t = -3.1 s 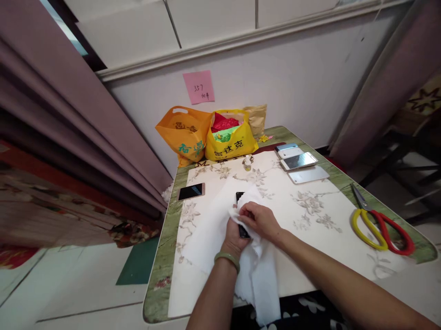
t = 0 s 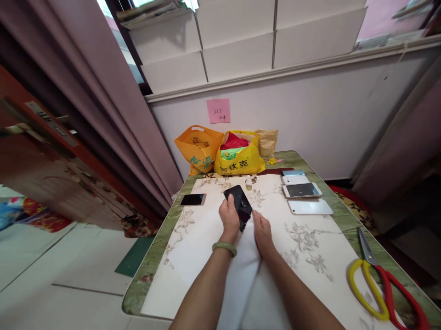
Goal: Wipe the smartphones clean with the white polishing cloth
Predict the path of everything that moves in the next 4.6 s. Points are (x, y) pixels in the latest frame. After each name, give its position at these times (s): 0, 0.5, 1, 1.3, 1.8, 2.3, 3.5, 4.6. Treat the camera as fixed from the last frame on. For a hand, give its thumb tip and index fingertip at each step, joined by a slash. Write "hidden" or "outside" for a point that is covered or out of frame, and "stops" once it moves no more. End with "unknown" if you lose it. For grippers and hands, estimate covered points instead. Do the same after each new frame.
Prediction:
black-fronted smartphone with white back: (239, 206) (236, 202) (238, 215) (231, 232) (248, 223) hidden (241, 199) (232, 233)
white polishing cloth: (241, 270) (247, 266) (238, 270) (232, 274) (241, 268) (243, 267) (247, 265) (232, 271)
left hand: (230, 195)/(233, 207) (224, 199)/(232, 203) (222, 213)/(231, 224) (234, 223)/(225, 234) (247, 214)/(239, 224) unknown

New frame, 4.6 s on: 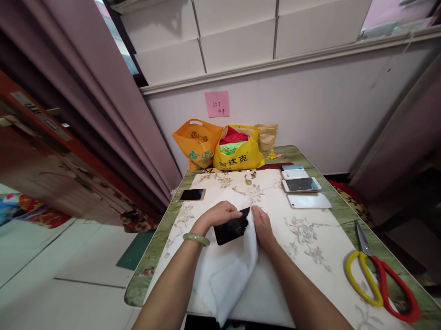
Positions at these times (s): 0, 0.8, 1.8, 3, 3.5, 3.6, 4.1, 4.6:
black-fronted smartphone with white back: (232, 227) (246, 209) (245, 209) (239, 218) (231, 202) (234, 203) (240, 221) (234, 209)
white polishing cloth: (232, 264) (240, 262) (240, 259) (238, 256) (240, 259) (240, 258) (236, 263) (235, 262)
left hand: (243, 217)/(229, 222) (243, 200)/(239, 213) (240, 203)/(237, 215) (236, 229)/(237, 225) (232, 203)/(230, 200) (234, 204)/(231, 201) (243, 222)/(245, 215) (235, 204)/(234, 204)

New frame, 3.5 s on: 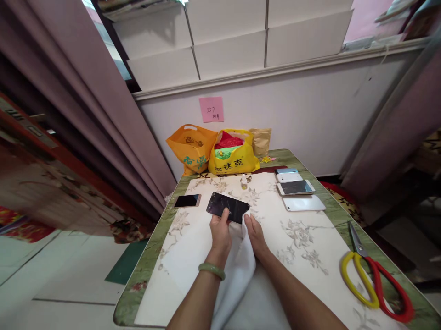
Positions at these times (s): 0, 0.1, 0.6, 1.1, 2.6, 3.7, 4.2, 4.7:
black-fronted smartphone with white back: (228, 208) (231, 209) (238, 227) (232, 215) (231, 212) (217, 205) (222, 234) (225, 236)
white polishing cloth: (238, 268) (238, 266) (234, 272) (234, 270) (231, 264) (233, 261) (226, 268) (226, 269)
left hand: (229, 209)/(227, 206) (231, 210)/(229, 207) (241, 228)/(243, 220) (232, 209)/(231, 210) (231, 205)/(225, 207) (212, 201)/(209, 202) (229, 229)/(227, 226) (232, 231)/(232, 227)
right hand: (246, 215)/(243, 222) (250, 213)/(246, 220) (250, 214)/(247, 221) (244, 217)/(242, 225) (251, 214)/(243, 220) (248, 216)/(245, 225) (257, 211)/(248, 214) (248, 214)/(245, 212)

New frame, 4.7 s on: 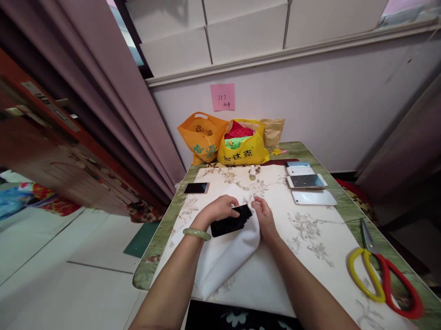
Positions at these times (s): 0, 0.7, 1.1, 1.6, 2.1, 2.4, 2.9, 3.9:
black-fronted smartphone with white back: (231, 221) (226, 226) (242, 191) (235, 199) (234, 197) (235, 200) (246, 211) (216, 208)
white polishing cloth: (231, 250) (231, 255) (237, 241) (243, 242) (242, 244) (238, 245) (239, 250) (237, 244)
left hand: (238, 217)/(238, 214) (234, 217)/(233, 211) (230, 193)/(232, 192) (237, 200)/(235, 197) (234, 196)/(231, 193) (241, 203)/(239, 199) (249, 222)/(250, 219) (206, 199)/(218, 197)
right hand: (254, 203)/(252, 200) (243, 213)/(245, 220) (260, 200)/(255, 204) (257, 201)/(257, 209) (253, 205)/(249, 214) (259, 203)/(253, 210) (260, 204)/(255, 211) (263, 203)/(262, 214)

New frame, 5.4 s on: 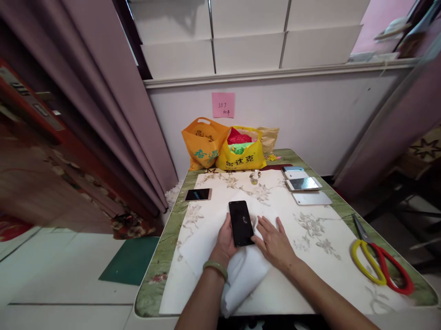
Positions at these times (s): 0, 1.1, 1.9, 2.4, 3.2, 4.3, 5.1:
black-fronted smartphone with white back: (241, 223) (283, 194) (313, 193) stops
white polishing cloth: (245, 270) (245, 270) (245, 270) (245, 270) (246, 248) (259, 255) (249, 259)
gold smartphone with dark screen: (198, 194) (198, 194) (198, 194) (198, 194) (199, 195) (246, 218) (242, 213)
left hand: (231, 213)/(246, 215) (235, 209)/(245, 207) (244, 212)/(248, 211) (227, 217)/(221, 209) (197, 204)/(199, 191) (246, 206)/(249, 204) (239, 204)/(248, 206)
right hand: (253, 237)/(253, 223) (295, 196)/(290, 200) (315, 202)/(310, 199) (274, 213)/(278, 203) (280, 208)/(280, 211) (287, 203)/(286, 205) (249, 224)/(242, 213)

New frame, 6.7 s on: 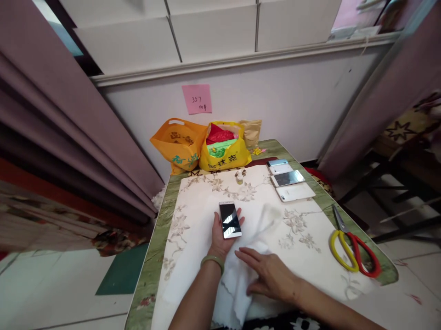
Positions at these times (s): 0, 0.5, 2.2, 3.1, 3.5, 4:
white polishing cloth: (243, 266) (258, 274) (249, 266) (250, 265) stops
left hand: (218, 212)/(228, 207) (219, 212)/(227, 204) (231, 214)/(236, 209) (228, 211)/(237, 206) (232, 214)/(238, 212) (233, 211)/(241, 206)
right hand: (250, 289)/(239, 253) (303, 296)/(299, 287) (227, 231)/(223, 209) (261, 217)/(254, 211) (238, 231)/(230, 218) (238, 216)/(234, 202)

